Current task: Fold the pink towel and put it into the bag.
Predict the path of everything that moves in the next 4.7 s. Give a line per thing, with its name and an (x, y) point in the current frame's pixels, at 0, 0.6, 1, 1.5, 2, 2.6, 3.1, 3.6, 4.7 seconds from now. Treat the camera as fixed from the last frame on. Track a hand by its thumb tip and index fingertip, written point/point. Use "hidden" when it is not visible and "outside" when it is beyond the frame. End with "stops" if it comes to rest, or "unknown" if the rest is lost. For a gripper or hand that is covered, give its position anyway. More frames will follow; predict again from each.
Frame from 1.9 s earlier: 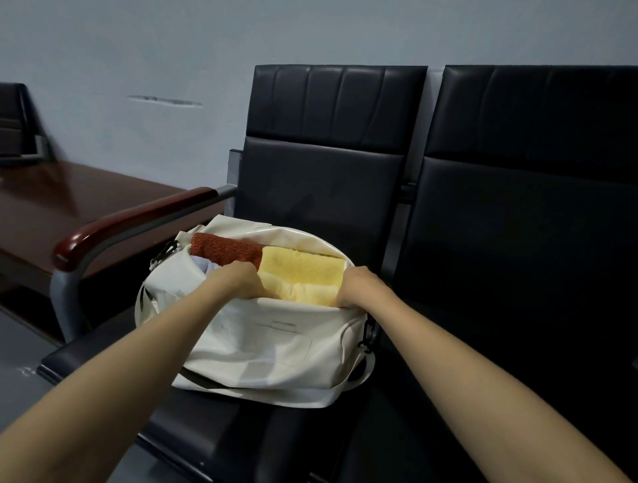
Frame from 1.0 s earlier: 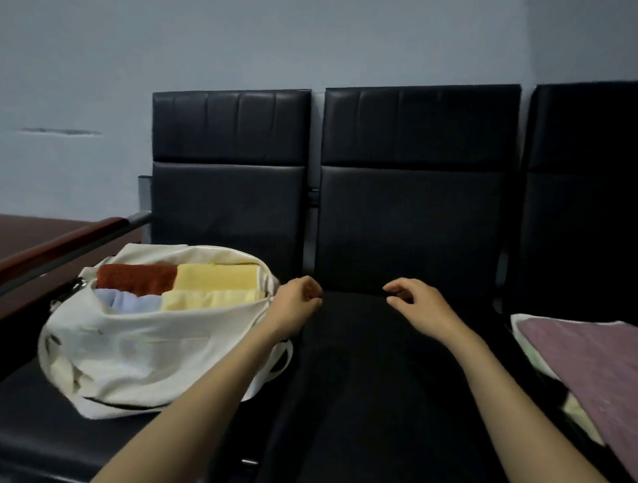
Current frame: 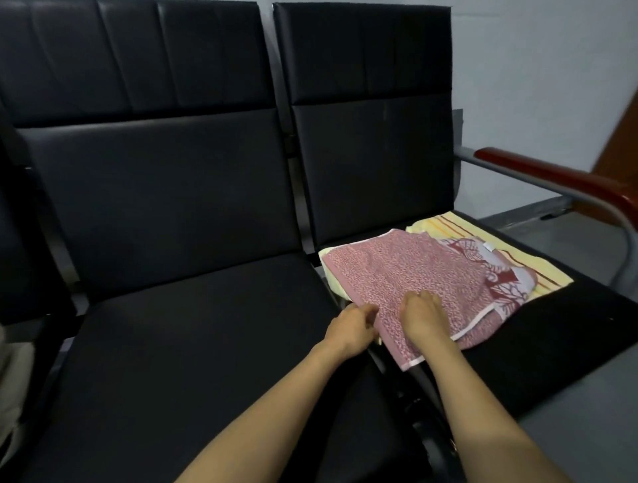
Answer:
pink patterned towel: (429, 284) (429, 284) (413, 287) (294, 292) (80, 318) (172, 348) (151, 375) (141, 408) (156, 416)
left hand: (375, 330)/(378, 308) (352, 277)/(354, 271) (342, 282)/(342, 291) (261, 268)/(259, 258) (23, 255)/(30, 237) (202, 404)/(212, 393) (107, 447)/(103, 423) (138, 463)/(132, 439) (148, 450)/(142, 419)
right hand: (409, 304)/(407, 299) (389, 308)/(383, 272) (367, 292)/(355, 248) (342, 279)/(319, 249) (212, 224)/(183, 193) (254, 372)/(244, 350) (211, 423)/(221, 393) (235, 376)/(241, 376) (244, 365)/(258, 347)

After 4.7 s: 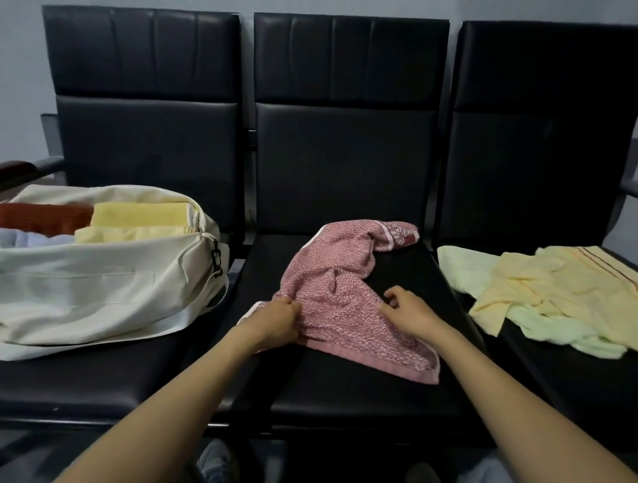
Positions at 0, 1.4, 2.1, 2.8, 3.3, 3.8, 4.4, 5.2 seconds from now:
pink patterned towel: (337, 297) (342, 299) (333, 301) (351, 305) (376, 261) (373, 296) (366, 249) (349, 309)
left hand: (300, 332)/(296, 313) (315, 333)/(284, 307) (319, 329)/(302, 300) (324, 331)/(316, 303) (329, 263)/(328, 246) (314, 206)/(310, 195) (310, 259)/(305, 240) (333, 332)/(337, 312)
right hand: (375, 303)/(384, 296) (376, 343)/(377, 318) (377, 338)/(367, 324) (378, 339)/(368, 316) (416, 263)/(399, 243) (447, 224)/(434, 203) (417, 263)/(410, 251) (378, 332)/(372, 309)

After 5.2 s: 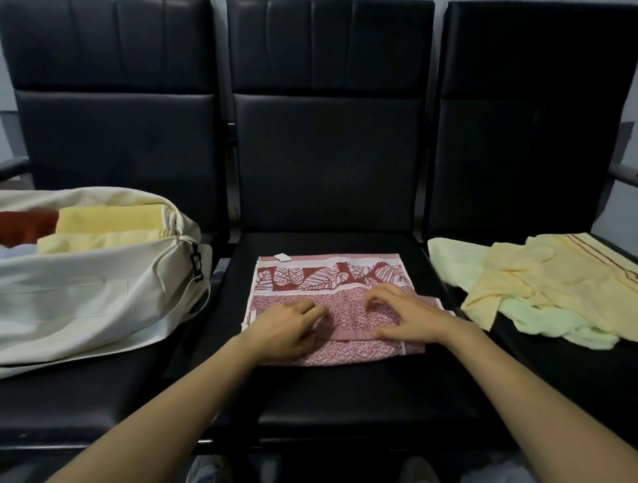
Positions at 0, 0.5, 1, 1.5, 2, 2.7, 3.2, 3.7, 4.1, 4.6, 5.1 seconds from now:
pink patterned towel: (337, 311) (339, 308) (335, 333) (333, 334) (332, 349) (333, 340) (343, 214) (323, 251) (318, 247) (335, 288) (339, 340)
left hand: (320, 336)/(325, 314) (327, 340)/(322, 314) (286, 300)/(276, 310) (257, 256)/(261, 261) (264, 269)/(258, 275) (266, 272)/(255, 283) (193, 93)/(207, 106) (131, 28)/(149, 38) (157, 93)/(170, 111) (215, 248)/(215, 257) (243, 275)/(242, 288)
right hand: (368, 334)/(361, 309) (408, 279)/(402, 276) (391, 304)/(401, 313) (399, 254)/(402, 256) (389, 277)/(397, 278) (399, 270)/(405, 269) (492, 125)/(495, 133) (540, 37)/(524, 50) (488, 107)/(478, 123) (432, 241)/(439, 255) (421, 285)/(424, 297)

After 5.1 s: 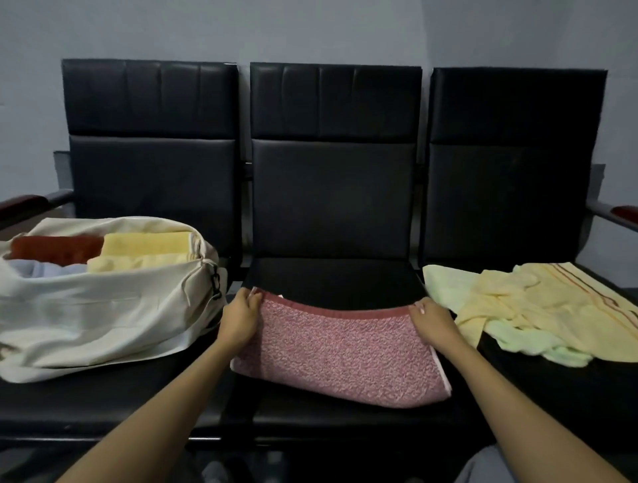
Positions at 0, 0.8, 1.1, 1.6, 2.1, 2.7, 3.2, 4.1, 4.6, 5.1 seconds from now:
pink patterned towel: (339, 353) (337, 350) (337, 352) (317, 345) (323, 343) (334, 344) (314, 334) (332, 341) (338, 333) (325, 309)
left hand: (258, 293)/(256, 304) (360, 319)/(358, 345) (364, 336)/(355, 340) (340, 327)/(336, 337) (360, 312)/(368, 324) (274, 328)/(253, 335) (302, 287)/(305, 289) (308, 321)/(286, 310) (340, 324)/(337, 325) (319, 298)/(314, 297)
right hand: (411, 305)/(414, 316) (379, 348)/(377, 348) (415, 317)/(401, 310) (413, 311)/(406, 304) (384, 312)/(397, 307) (393, 325)/(391, 294) (295, 350)/(292, 328) (359, 338)/(365, 315) (359, 323)/(366, 307) (349, 296)/(359, 275)

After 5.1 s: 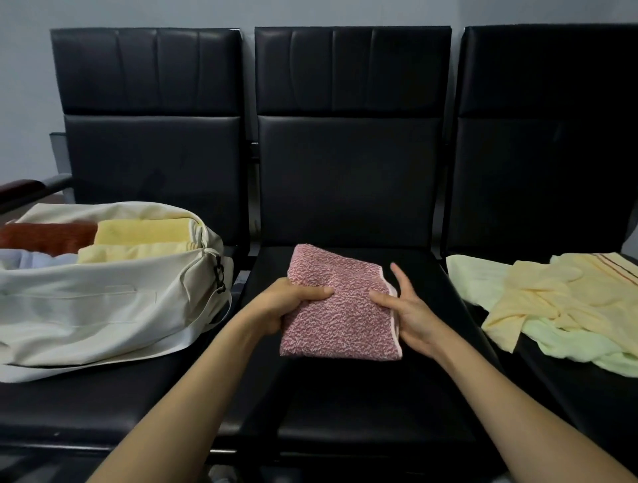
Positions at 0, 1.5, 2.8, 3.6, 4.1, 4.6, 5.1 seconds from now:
pink patterned towel: (340, 307) (331, 297) (143, 249) (125, 264) (119, 259) (107, 264) (97, 269)
left hand: (334, 296)/(327, 293) (306, 295)/(285, 279) (80, 263)/(75, 244) (50, 273)/(43, 273) (32, 268)/(54, 256) (9, 262)/(39, 262) (36, 269)/(52, 255)
right hand: (369, 292)/(378, 268) (349, 293)/(348, 283) (153, 245)/(156, 220) (138, 265)/(167, 267) (135, 262)/(151, 248) (116, 261)/(125, 250) (103, 272)/(120, 277)

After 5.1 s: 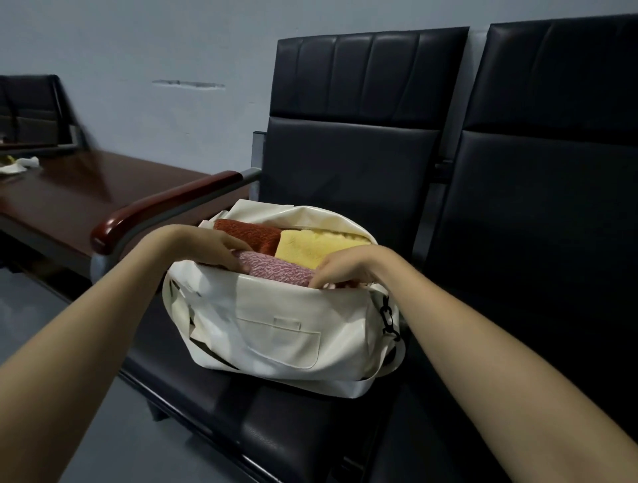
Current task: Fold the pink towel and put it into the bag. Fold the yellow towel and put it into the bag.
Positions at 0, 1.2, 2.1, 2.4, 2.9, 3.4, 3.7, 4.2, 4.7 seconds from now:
pink patterned towel: (276, 269) (294, 271) stops
yellow towel with red stripes: outside outside outside outside outside outside outside outside (589, 401)
left hand: (249, 272)/(258, 258) (484, 269)/(477, 304) outside outside outside outside outside outside (537, 395)/(545, 396)
right hand: (302, 291)/(313, 298) (573, 283)/(539, 311) outside outside outside outside outside outside (622, 431)/(600, 416)

